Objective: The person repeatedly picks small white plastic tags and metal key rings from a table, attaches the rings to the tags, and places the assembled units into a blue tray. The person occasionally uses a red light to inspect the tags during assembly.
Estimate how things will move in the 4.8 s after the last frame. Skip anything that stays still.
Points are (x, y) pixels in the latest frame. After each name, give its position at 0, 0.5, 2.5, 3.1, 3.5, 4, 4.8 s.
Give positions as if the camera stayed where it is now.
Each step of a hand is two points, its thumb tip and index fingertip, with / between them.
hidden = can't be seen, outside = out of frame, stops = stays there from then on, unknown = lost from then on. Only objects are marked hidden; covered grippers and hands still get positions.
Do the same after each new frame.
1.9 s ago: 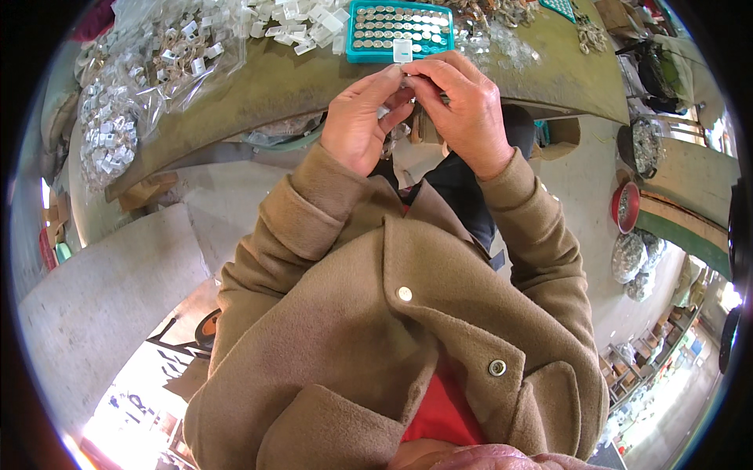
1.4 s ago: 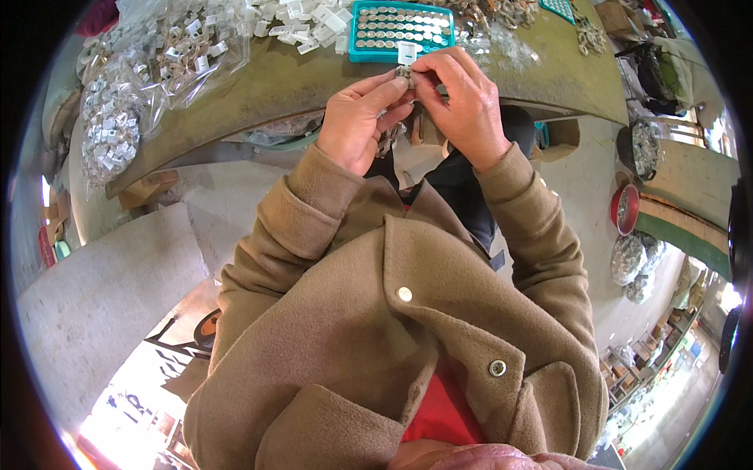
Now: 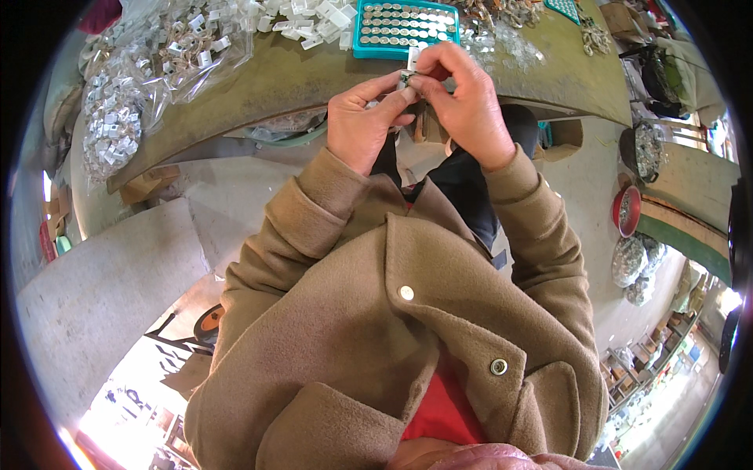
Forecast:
white battery case with LED wire bundle: (411, 66) (426, 70) (441, 108) (442, 109) (441, 110) (471, 102) (482, 115)
left hand: (408, 89)/(409, 74) (409, 87)/(422, 83) (436, 103)/(450, 112) (431, 98)/(450, 110) (432, 100)/(450, 111) (465, 98)/(477, 105) (480, 123)/(479, 114)
right hand: (420, 79)/(423, 66) (423, 71)/(406, 78) (495, 99)/(506, 81) (495, 97)/(517, 60) (497, 99)/(508, 81) (503, 99)/(507, 88) (498, 101)/(505, 92)

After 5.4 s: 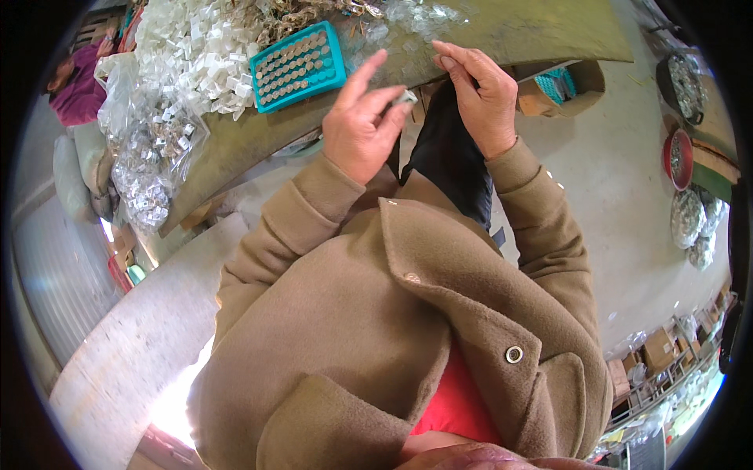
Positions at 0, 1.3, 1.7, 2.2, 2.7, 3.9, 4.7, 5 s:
white battery case with LED wire bundle: (405, 99) (313, 99) (300, 109) (230, 102) hidden hidden hidden hidden
coiled LED wire bundle: hidden hidden hidden hidden hidden (253, 94) (296, 100) (298, 124)
left hand: (404, 104)/(400, 93) (294, 90)/(318, 93) (286, 102)/(305, 106) (218, 91)/(238, 86) (176, 100)/(172, 88) (256, 72)/(266, 71) (292, 98)/(292, 96) (297, 126)/(297, 126)
right hand: (449, 60)/(441, 48) (327, 93)/(323, 87) (308, 101)/(309, 96) (309, 25)/(307, 30) outside (265, 61)/(238, 54) (295, 86)/(297, 83) (303, 94)/(304, 91)

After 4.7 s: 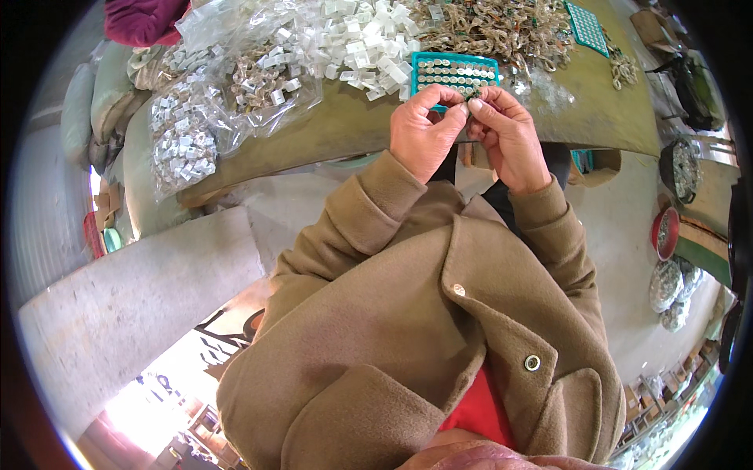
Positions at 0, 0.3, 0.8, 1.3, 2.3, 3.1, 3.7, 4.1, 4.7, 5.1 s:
coiled LED wire bundle: (467, 112) (455, 132) (454, 136) (438, 132) (444, 146) (435, 122) (441, 143) (450, 151) stops
white hinged plastic battery case: hidden hidden (399, 75) (386, 85) (405, 87) (405, 98) (411, 100) (424, 119) (430, 114) (431, 113)
left hand: (463, 108)/(462, 106) (449, 133)/(449, 133) (395, 87)/(396, 67) (381, 93)/(377, 75) (402, 104)/(403, 87) (400, 101)/(403, 96) (392, 103)/(409, 99) (424, 131)/(430, 127) (425, 126)/(433, 123) (428, 126)/(437, 120)
right hand: (476, 100)/(477, 99) (476, 110)/(475, 108) (465, 111)/(466, 115) (422, 95)/(426, 99) (430, 104)/(427, 108) (426, 115)/(423, 101) (438, 123)/(444, 114) (500, 99)/(500, 94) (469, 100)/(470, 92) (467, 99)/(466, 90)

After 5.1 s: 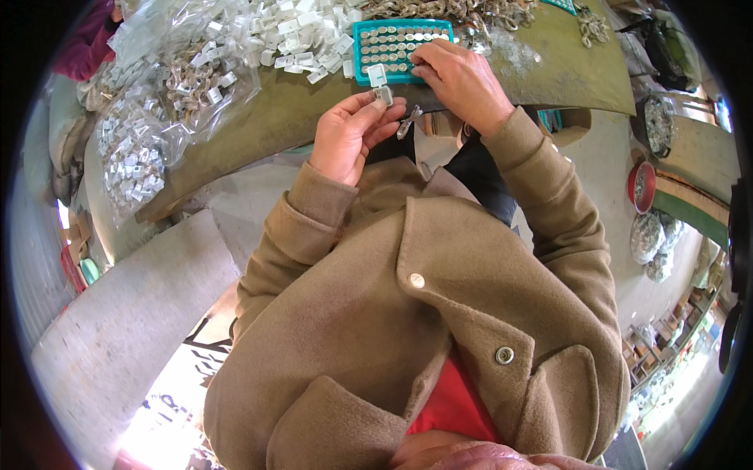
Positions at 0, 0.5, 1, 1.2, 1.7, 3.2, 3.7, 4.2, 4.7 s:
coiled LED wire bundle: (408, 121) (401, 120) (393, 120) (376, 108) (366, 107) (422, 110) (428, 120) (434, 123) (439, 128)
white hinged plastic battery case: (380, 86) (389, 85) (373, 86) (343, 78) (332, 75) (403, 71) (411, 76) (420, 77) (425, 90)
left hand: (377, 101)/(387, 93) (388, 106)/(393, 93) (366, 99)/(374, 93) (336, 90)/(349, 86) (324, 86)/(338, 82) (399, 88)/(407, 79) (409, 93)/(413, 83) (409, 96)/(416, 83) (403, 95)/(415, 95)
right hand: (419, 67)/(418, 57) (402, 99)/(400, 92) (403, 87)/(392, 79) (389, 45)/(368, 50) (388, 19)/(367, 39) (438, 63)/(440, 55) (426, 86)/(421, 82) (421, 81)/(429, 64) (427, 79)/(408, 85)

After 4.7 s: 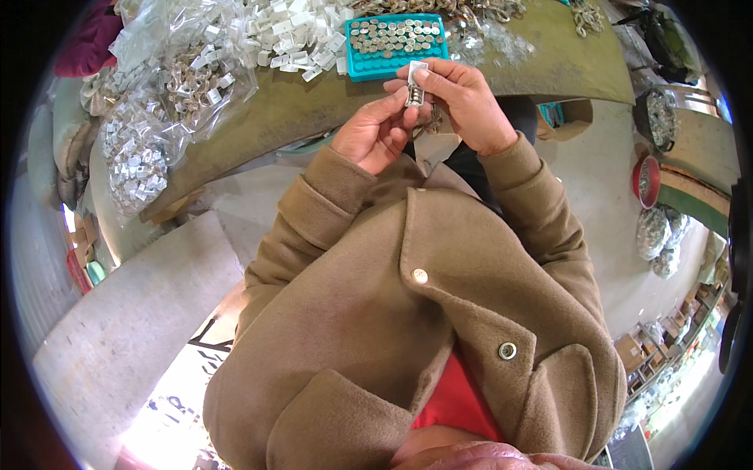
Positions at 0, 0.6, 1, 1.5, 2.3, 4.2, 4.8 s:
coiled LED wire bundle: (432, 120) (426, 128) (443, 143) (436, 148) (427, 140) (409, 135) (372, 93)
white hinged plastic battery case: (416, 83) (415, 97) (442, 116) (449, 107) (440, 105) hidden (332, 59)
left hand: (396, 89)/(408, 89) (397, 88)/(415, 98) (435, 117)/(445, 118) (441, 103)/(460, 112) (430, 97)/(441, 110) (410, 70)/(418, 78) (364, 41)/(371, 28)
right hand: (417, 72)/(400, 79) (420, 105)/(411, 82) (463, 119)/(469, 93) (498, 98)/(499, 89) (450, 99)/(445, 97) outside outside

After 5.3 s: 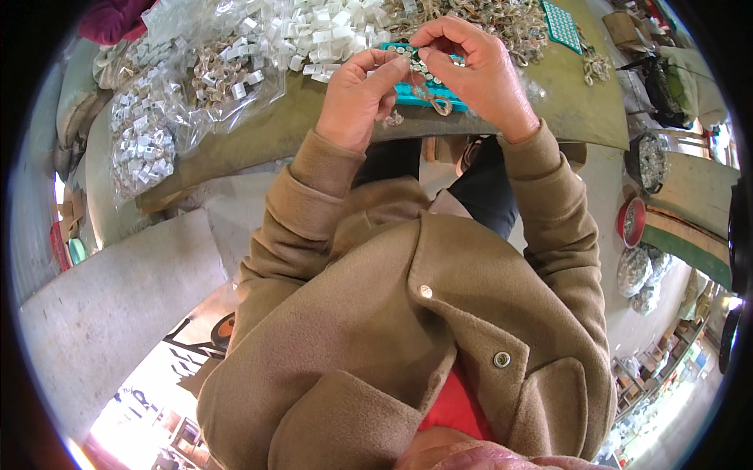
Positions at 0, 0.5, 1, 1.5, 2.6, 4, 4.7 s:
coiled LED wire bundle: (392, 119) (389, 132) hidden hidden (364, 150) (374, 148) hidden
coiled LED wire bundle: (433, 96) (397, 111) (401, 106) (399, 129) (419, 137) (417, 122) (395, 157)
white hinged plastic battery case: hidden hidden hidden hidden (396, 90) (380, 94) (372, 91)
left hand: (406, 63)/(409, 63) (402, 80)/(400, 77) (394, 102)/(394, 100) (392, 128)/(390, 125) (388, 108)/(392, 95) (381, 101)/(388, 99) (361, 97)/(374, 98)
right hand: (427, 54)/(418, 42) (413, 67)/(417, 52) (403, 94)/(401, 90) (405, 107)/(404, 104) (403, 97)/(404, 97) (411, 111)/(409, 98) (409, 119)/(413, 111)

